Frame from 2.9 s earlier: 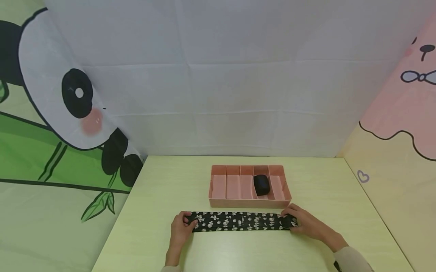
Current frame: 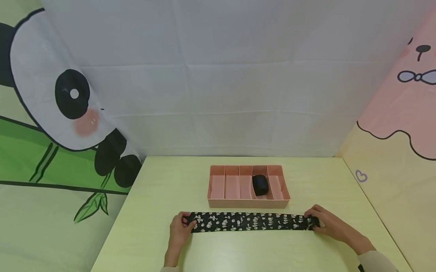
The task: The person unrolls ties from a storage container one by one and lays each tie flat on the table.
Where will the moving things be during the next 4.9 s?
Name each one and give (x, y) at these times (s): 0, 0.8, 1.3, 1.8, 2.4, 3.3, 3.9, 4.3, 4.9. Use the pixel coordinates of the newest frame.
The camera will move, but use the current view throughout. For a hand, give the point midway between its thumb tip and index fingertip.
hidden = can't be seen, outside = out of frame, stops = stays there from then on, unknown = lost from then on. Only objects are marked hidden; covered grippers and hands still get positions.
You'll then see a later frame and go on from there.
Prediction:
black floral tie: (251, 221) (254, 221) (257, 221) (259, 221) (261, 221) (265, 221) (268, 221) stops
right hand: (301, 221) (308, 224) (312, 223) (315, 224) (320, 226) (328, 228) (334, 228) (336, 229) (341, 229)

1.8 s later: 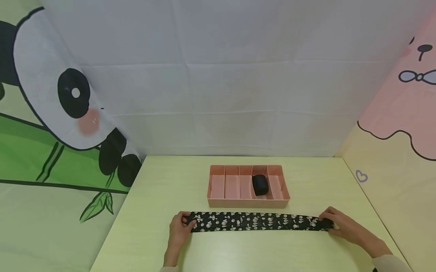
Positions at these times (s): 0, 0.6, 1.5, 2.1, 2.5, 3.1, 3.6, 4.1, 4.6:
black floral tie: (258, 221) (260, 221) (265, 221) (267, 221) (268, 221) (270, 222) (273, 221) stops
right hand: (315, 225) (320, 227) (328, 228) (334, 229) (336, 229) (341, 230) (348, 230) (352, 229) (356, 228)

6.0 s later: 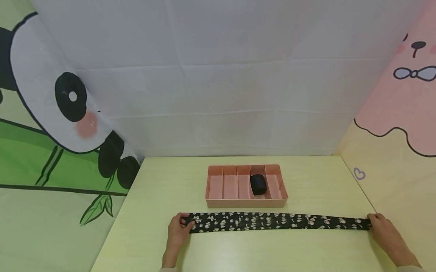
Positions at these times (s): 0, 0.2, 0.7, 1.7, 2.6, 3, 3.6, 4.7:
right hand: (363, 221) (365, 221) (372, 221) (368, 222) (357, 211) (351, 207) (343, 203) (325, 196)

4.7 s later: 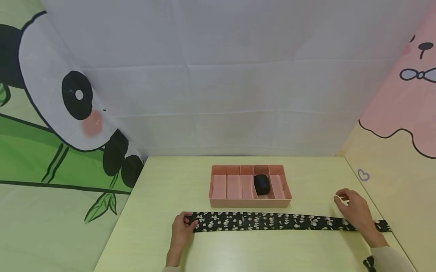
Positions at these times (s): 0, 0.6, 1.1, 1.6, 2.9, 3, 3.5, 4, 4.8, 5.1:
right hand: (329, 197) (319, 193) (313, 191) (306, 190) (286, 184) (285, 183) (279, 180) (272, 178) (261, 178) (256, 179)

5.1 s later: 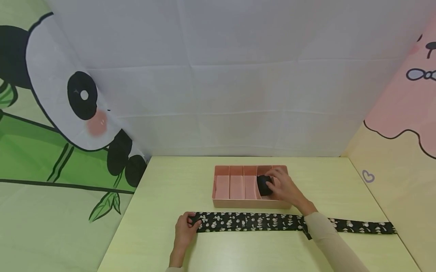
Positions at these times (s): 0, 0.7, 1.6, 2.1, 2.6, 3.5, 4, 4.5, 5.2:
rolled plain black tie: (265, 185) (266, 187) (265, 186) (265, 186) (266, 184) (268, 168) (269, 170) (269, 173) (267, 178)
right hand: (260, 179) (254, 183) (255, 186) (255, 185) (256, 183) (261, 167) (260, 169) (260, 173) (258, 177)

